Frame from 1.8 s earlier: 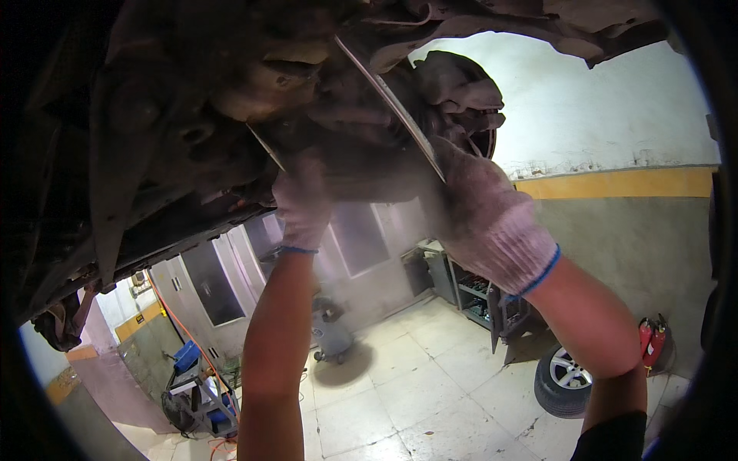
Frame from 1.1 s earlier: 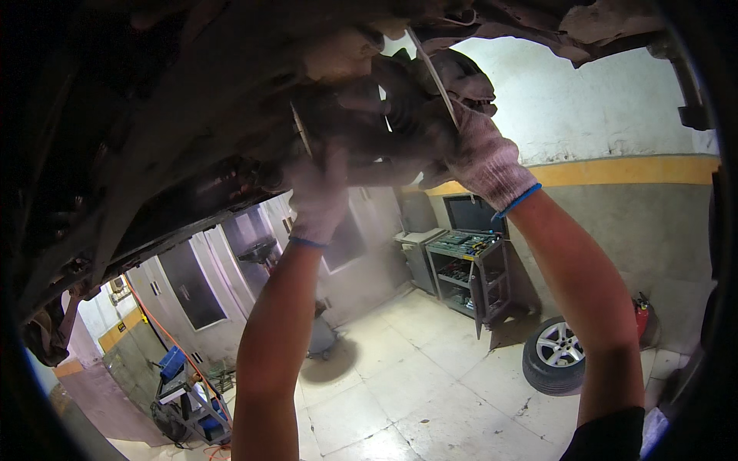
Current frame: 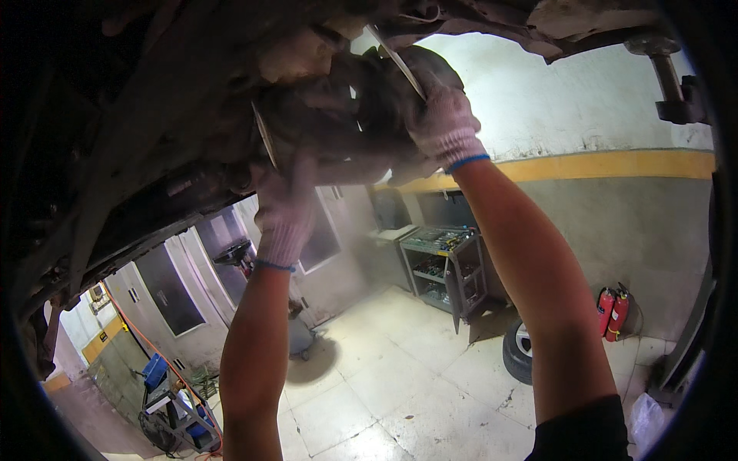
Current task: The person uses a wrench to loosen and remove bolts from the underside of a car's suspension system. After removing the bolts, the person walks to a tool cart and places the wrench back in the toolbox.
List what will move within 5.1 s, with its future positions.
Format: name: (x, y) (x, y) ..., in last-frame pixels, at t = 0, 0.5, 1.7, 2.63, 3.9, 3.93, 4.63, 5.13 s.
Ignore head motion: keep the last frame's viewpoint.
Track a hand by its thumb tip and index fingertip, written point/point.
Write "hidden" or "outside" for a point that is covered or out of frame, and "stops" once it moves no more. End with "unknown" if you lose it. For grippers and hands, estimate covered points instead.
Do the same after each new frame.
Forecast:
long silver wrench: (402, 67) (392, 61) (385, 89) (347, 65) (371, 91) stops
silver wrench: (266, 139) (260, 143) (256, 136) (234, 152) (240, 140) (241, 140) stops
left hand: (304, 154)/(299, 162) (308, 163)/(285, 173) (305, 136)/(292, 142) (287, 160)/(278, 168) (289, 135)/(266, 134) (291, 135)/(269, 136) (296, 128)/(279, 140) (297, 129)/(283, 139)
right hand: (403, 94)/(409, 77) (402, 91)/(402, 68) (420, 138)/(417, 133) (391, 97)/(395, 73) (419, 159)/(417, 133) (420, 161)/(418, 135) (417, 162)/(415, 142) (421, 164)/(419, 142)

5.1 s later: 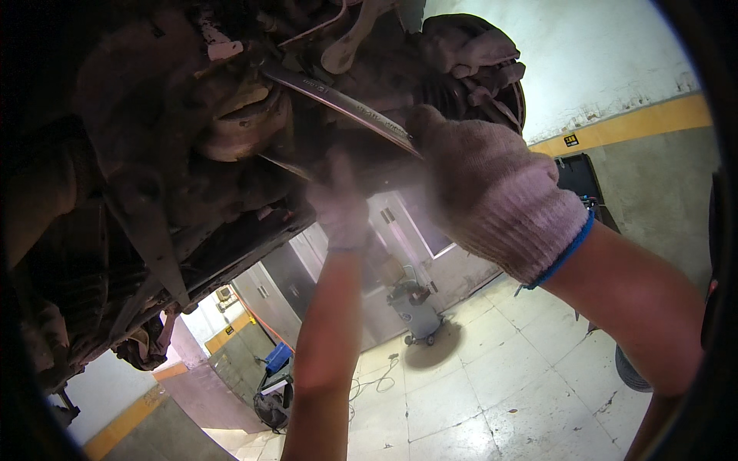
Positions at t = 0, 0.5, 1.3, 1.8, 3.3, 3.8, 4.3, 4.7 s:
long silver wrench: (348, 107) (361, 95) (342, 121) (348, 109) (358, 58) (355, 66) (349, 109) (353, 110)
silver wrench: (293, 171) (291, 170) (291, 171) (284, 184) (286, 177) (285, 178) (292, 167) (293, 167)
left hand: (335, 150)/(334, 158) (342, 158)/(335, 167) (331, 153)/(329, 160) (331, 183)/(327, 191) (332, 174)/(336, 190) (330, 173)/(328, 179) (328, 149)/(324, 159) (331, 147)/(327, 157)
right hand: (438, 174)/(434, 145) (420, 144)/(416, 119) (406, 181)/(405, 154) (408, 153)/(406, 127) (419, 84)/(399, 53) (417, 99)/(412, 71) (418, 171)/(416, 147) (425, 170)/(425, 148)

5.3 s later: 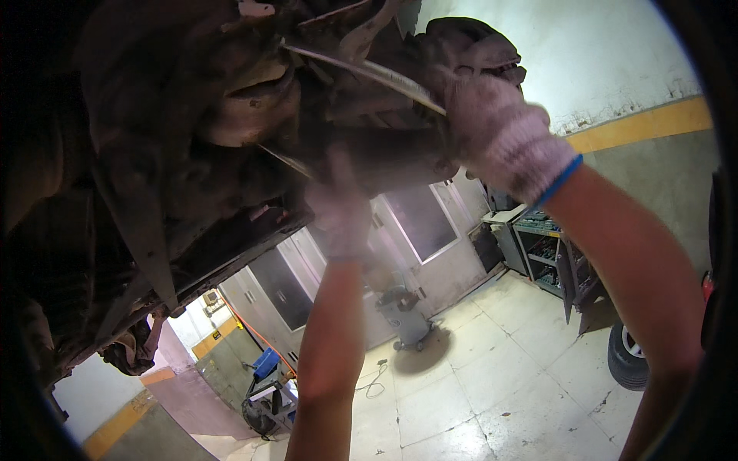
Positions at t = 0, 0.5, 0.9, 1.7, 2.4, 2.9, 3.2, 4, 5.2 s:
long silver wrench: (375, 71) (372, 42) (374, 64) (363, 69) (355, 45) (350, 63) (364, 77) (356, 72) (356, 56)
silver wrench: (293, 165) (287, 172) (286, 168) (287, 162) (279, 179) (278, 177) (282, 167) (284, 164) (278, 177)
left hand: (337, 145)/(331, 156) (333, 176)/(332, 182) (333, 163)/(332, 165) (336, 142)/(324, 153) (329, 177)/(332, 196) (322, 176)/(326, 195) (326, 156)/(319, 161) (333, 145)/(320, 159) (323, 175)/(324, 193)
right hand: (446, 118)/(437, 91) (424, 70)/(403, 39) (423, 113)/(415, 89) (423, 110)/(422, 92) (420, 63)/(397, 32) (397, 107)/(386, 72) (421, 126)/(422, 102) (421, 115)/(414, 91) (423, 88)/(403, 54)

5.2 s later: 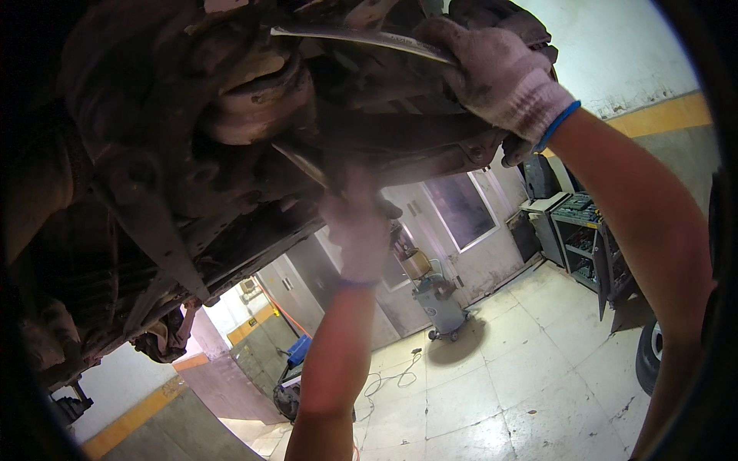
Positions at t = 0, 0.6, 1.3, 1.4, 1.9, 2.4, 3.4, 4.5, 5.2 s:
long silver wrench: (376, 38) (377, 84) (377, 61) (378, 60) (373, 30) (370, 43) (379, 64) (377, 41) (389, 39)
left hand: (353, 162)/(354, 181) (351, 137)/(348, 143) (363, 134)/(347, 144) (364, 139)/(347, 144) (362, 169)/(362, 185) (354, 158)/(364, 182) (372, 134)/(360, 145) (365, 149)/(364, 168) (364, 161)/(364, 177)
right hand: (450, 68)/(425, 34) (473, 143)/(464, 116) (446, 90)/(441, 74) (444, 92)/(447, 81) (434, 46)/(414, 13) (439, 70)/(430, 36) (460, 100)/(464, 78) (450, 66)/(436, 28) (453, 67)/(440, 32)

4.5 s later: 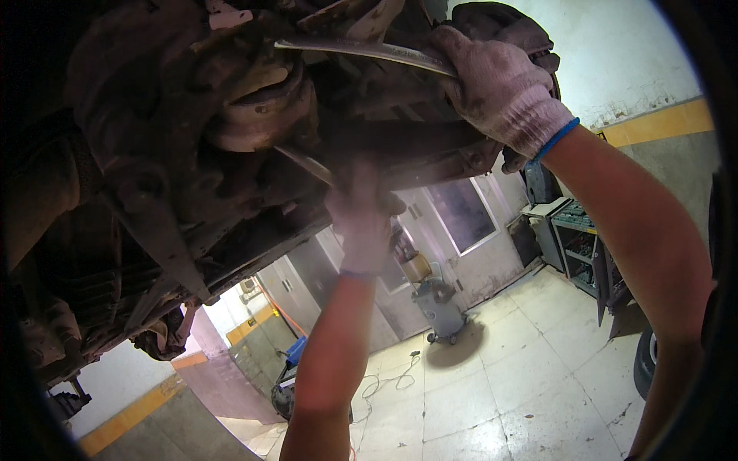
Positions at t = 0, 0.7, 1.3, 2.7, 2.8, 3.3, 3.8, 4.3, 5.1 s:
long silver wrench: (376, 51) (388, 49) (458, 79) outside outside (491, 5) (475, 15) outside (485, 48)
silver wrench: (310, 167) (311, 170) (343, 148) (369, 131) (372, 129) (371, 126) (372, 119) (370, 139) (365, 138)
left hand: (363, 157)/(362, 175) (362, 168)/(362, 183) (391, 155)/(395, 169) (404, 151)/(404, 160) (395, 146)/(403, 156) (380, 125)/(392, 143) (391, 121)/(391, 137) (394, 156)/(406, 175) (394, 125)/(383, 148)
right hand: (448, 76)/(434, 38) (450, 77)/(438, 42) (447, 104)/(439, 68) (473, 45)/(470, 22) (467, 53)/(462, 28) (525, 99)/(518, 101) (505, 110)/(504, 103) (467, 48)/(463, 18) (528, 166)/(489, 131)

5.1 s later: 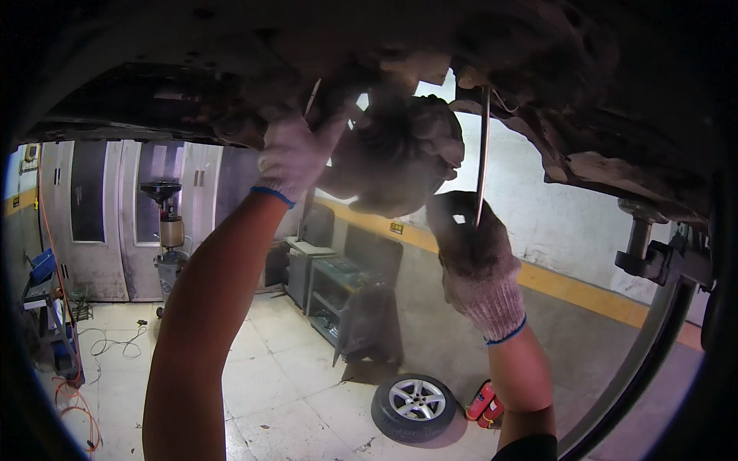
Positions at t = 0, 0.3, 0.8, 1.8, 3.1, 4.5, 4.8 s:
long silver wrench: (483, 159) (479, 154) (465, 139) (473, 124) (458, 128) (463, 114) (452, 132)
silver wrench: (311, 100) (315, 100) (317, 103) (305, 111) (300, 84) (283, 101) (285, 92)
left hand: (348, 117)/(309, 119) (343, 119)/(304, 120) (335, 131)/(320, 142) (332, 126)/(300, 142) (336, 115)/(300, 118) (313, 141)/(287, 126) (316, 114)/(292, 115)
right hand: (440, 225)/(436, 190) (431, 216)/(431, 190) (420, 173)/(424, 154) (429, 139)/(434, 127) (423, 167)/(433, 149) (436, 131)/(445, 119) (427, 178)/(438, 163)

